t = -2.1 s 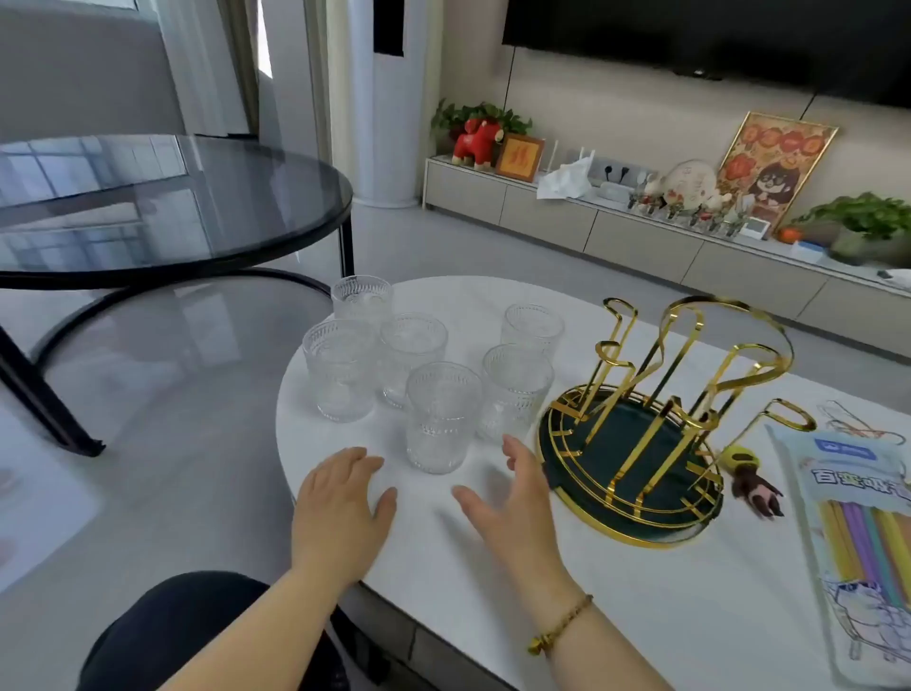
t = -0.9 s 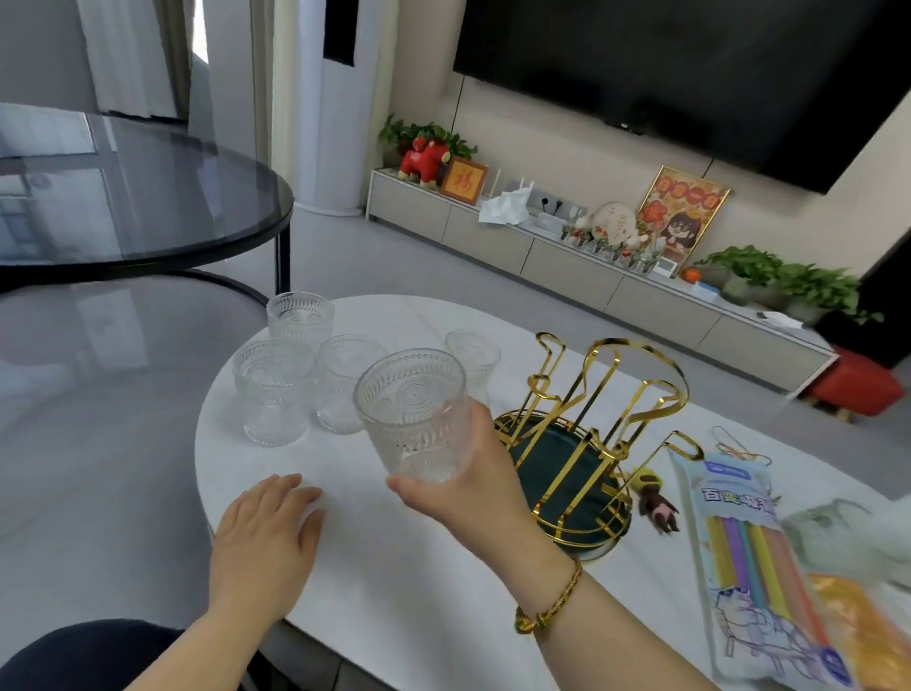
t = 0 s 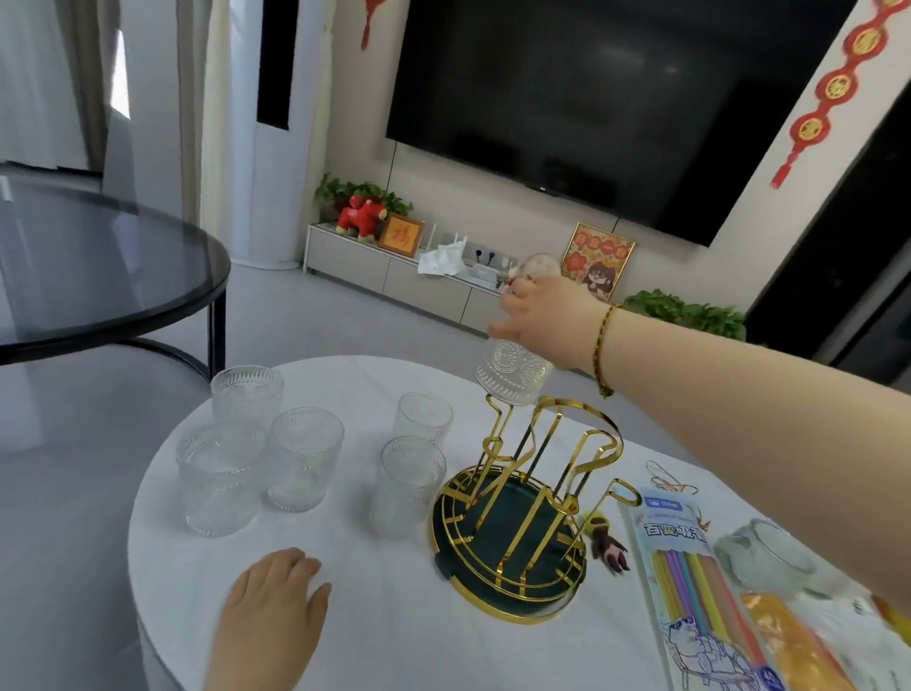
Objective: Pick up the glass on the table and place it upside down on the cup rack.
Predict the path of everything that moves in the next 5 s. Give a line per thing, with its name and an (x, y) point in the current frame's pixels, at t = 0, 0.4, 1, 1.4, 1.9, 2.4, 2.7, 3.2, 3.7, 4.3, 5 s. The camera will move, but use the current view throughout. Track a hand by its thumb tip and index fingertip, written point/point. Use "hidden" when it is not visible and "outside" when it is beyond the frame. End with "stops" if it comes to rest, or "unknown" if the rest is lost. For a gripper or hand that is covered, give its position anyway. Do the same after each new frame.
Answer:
clear embossed glass: (520, 342) (491, 382) (473, 431) (476, 429) (486, 415) stops
clear embossed glass: (407, 486) (407, 486) (407, 486) (407, 486) (407, 486) (407, 486) (407, 483) (401, 478) (525, 450) (658, 353) (585, 385)
left hand: (325, 591)/(308, 616) (322, 588)/(313, 598) (327, 573)/(315, 577) (325, 577)/(315, 580) (323, 584)/(315, 591) (317, 599)/(311, 577) (318, 621)/(313, 588) (327, 589)/(314, 584) (351, 551)/(359, 528) (539, 429)/(540, 382) (534, 463)/(526, 411)
right hand: (537, 337)/(481, 318) (499, 364)/(460, 349) (488, 413)/(452, 399) (501, 425)/(455, 387) (487, 411)/(462, 356) (371, 540)/(422, 488) (354, 515)/(432, 474) (358, 506)/(410, 472) (484, 508)/(545, 426) (651, 383)/(675, 343) (575, 386)/(588, 344)

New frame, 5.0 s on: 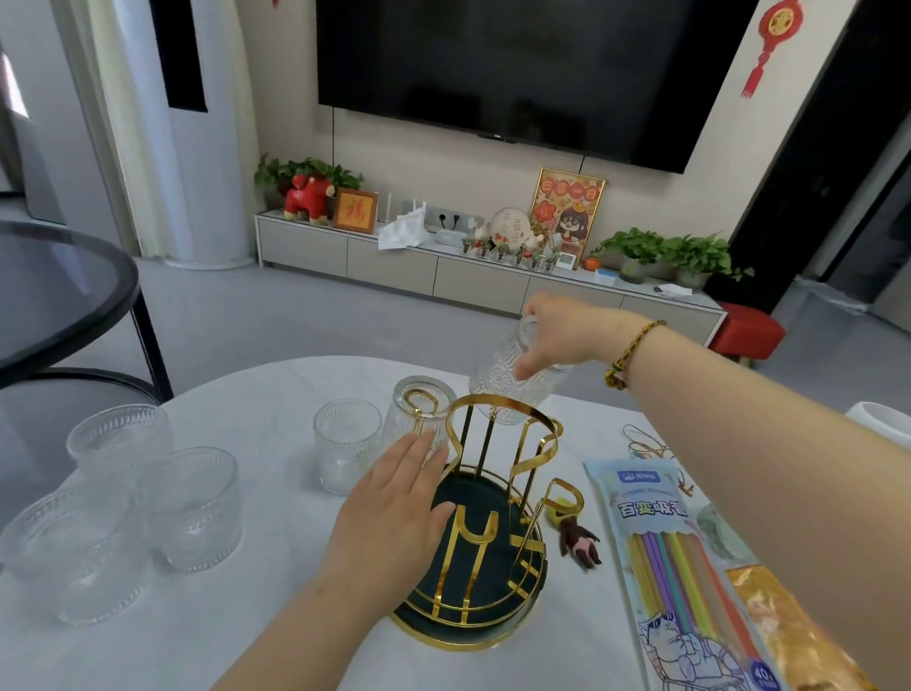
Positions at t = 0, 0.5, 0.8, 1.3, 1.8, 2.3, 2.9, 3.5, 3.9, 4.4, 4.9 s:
clear embossed glass: (521, 370) (490, 399) (484, 417) stops
clear embossed glass: (192, 507) (192, 507) (192, 507) (192, 507) (192, 507) (192, 507) (208, 498) (502, 485) (718, 405) (619, 405) (569, 421)
left hand: (457, 483)/(445, 417) (453, 480)/(451, 422) (449, 477)/(452, 422) (442, 470)/(451, 420) (193, 648)/(212, 636) (165, 664)/outside (154, 664)/outside (263, 619)/(263, 559) (495, 445)/(489, 370) (511, 449)/(504, 379) (515, 454)/(504, 384)
right hand: (505, 375)/(522, 319) (472, 402)/(489, 364) (460, 425)/(471, 377) (467, 415)/(484, 357) (278, 453)/(287, 420) (157, 581)/(259, 484) (154, 560)/(220, 493) (452, 589)/(507, 491) (709, 466)/(758, 370) (614, 417)/(654, 337) (552, 430)/(575, 357)

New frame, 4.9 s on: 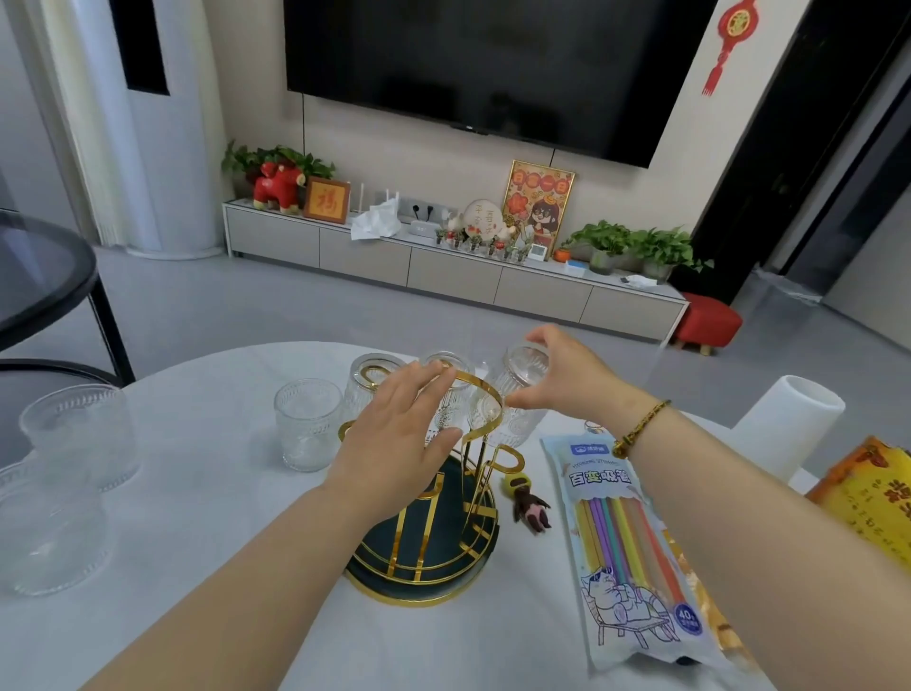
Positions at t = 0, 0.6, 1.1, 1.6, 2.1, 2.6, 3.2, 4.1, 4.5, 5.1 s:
clear embossed glass: (515, 392) (486, 420) stops
clear embossed glass: (309, 425) (309, 425) (309, 425) (309, 425) (309, 425) (306, 416) (274, 423) (524, 480) (562, 477) (501, 476)
left hand: (459, 419)/(450, 355) (462, 422)/(450, 365) (462, 420)/(447, 355) (241, 569)/(241, 525) (189, 610)/(169, 556) (171, 597)/(172, 628) (157, 628)/(179, 551) (275, 634)/(266, 586) stops
right hand: (497, 399)/(521, 333) (470, 428)/(477, 381) (502, 415)/(506, 368) (420, 441)/(416, 437) (236, 536)/(289, 468) (262, 443)/(345, 427) (241, 452)/(302, 415) (512, 534)/(563, 432) (542, 494)/(570, 415) (476, 492)/(509, 408)

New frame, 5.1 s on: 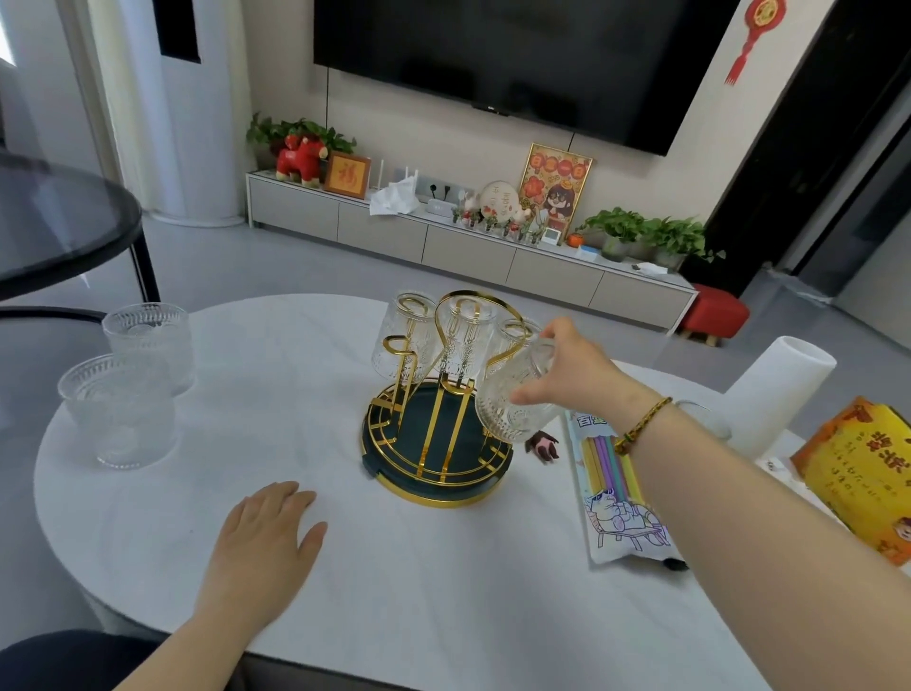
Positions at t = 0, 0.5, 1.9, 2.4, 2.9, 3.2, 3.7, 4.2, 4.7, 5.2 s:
clear embossed glass: (521, 390) (517, 406) stops
clear embossed glass: (120, 410) (120, 410) (120, 410) (125, 402) (182, 394) (252, 390) (478, 342) (473, 368) (444, 409) (448, 423)
left hand: (322, 511)/(313, 476) (323, 509)/(312, 472) (167, 510)/(100, 476) (140, 517)/(102, 467) (159, 508)/(106, 471) (157, 516)/(115, 480) (254, 510)/(236, 471) stops
right hand: (500, 398)/(530, 334) (485, 399)/(522, 341) (206, 449)/(235, 403) (83, 442)/(145, 384) (148, 437)/(196, 373) (219, 429)/(263, 355) (464, 399)/(486, 283) (482, 402)/(452, 323) (442, 434)/(419, 350) (422, 437)/(415, 367)

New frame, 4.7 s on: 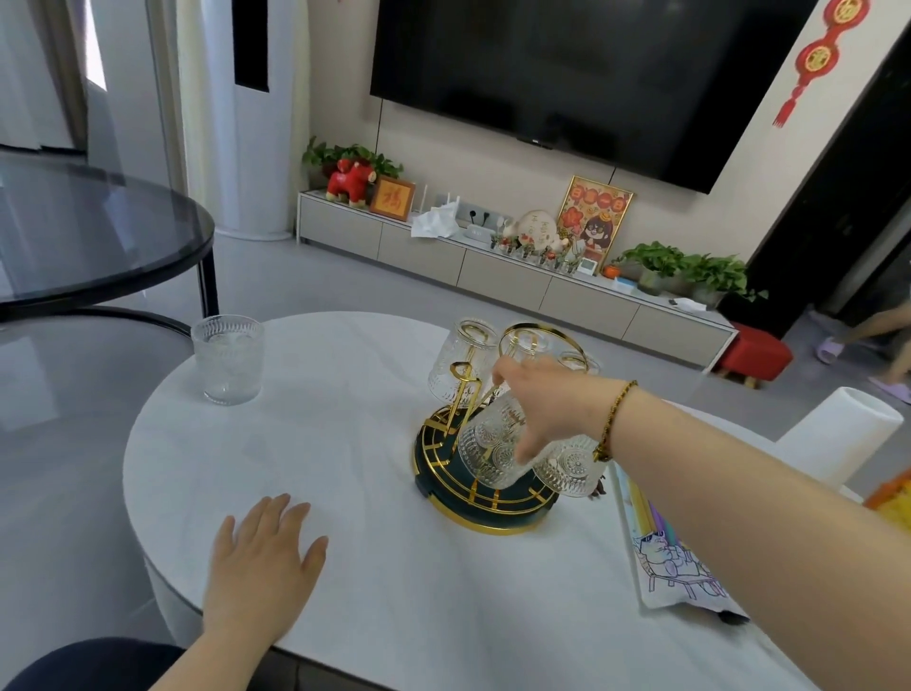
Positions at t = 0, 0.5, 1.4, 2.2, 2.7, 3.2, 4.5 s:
clear embossed glass: (503, 436) (505, 450) stops
clear embossed glass: (229, 359) (229, 359) (229, 359) (233, 352) (285, 364) (402, 345) (456, 388)
left hand: (323, 523)/(305, 484) (322, 522)/(305, 483) (225, 477)/(203, 447) (199, 457)/(175, 424) (197, 461)/(174, 430) (319, 491)/(304, 454) (319, 490)/(307, 456)
right hand: (507, 462)/(485, 378) (486, 463)/(479, 394) (382, 428)/(374, 401) (200, 382)/(255, 345) (260, 392)/(301, 357) (395, 398)/(429, 296) (445, 405)/(440, 336)

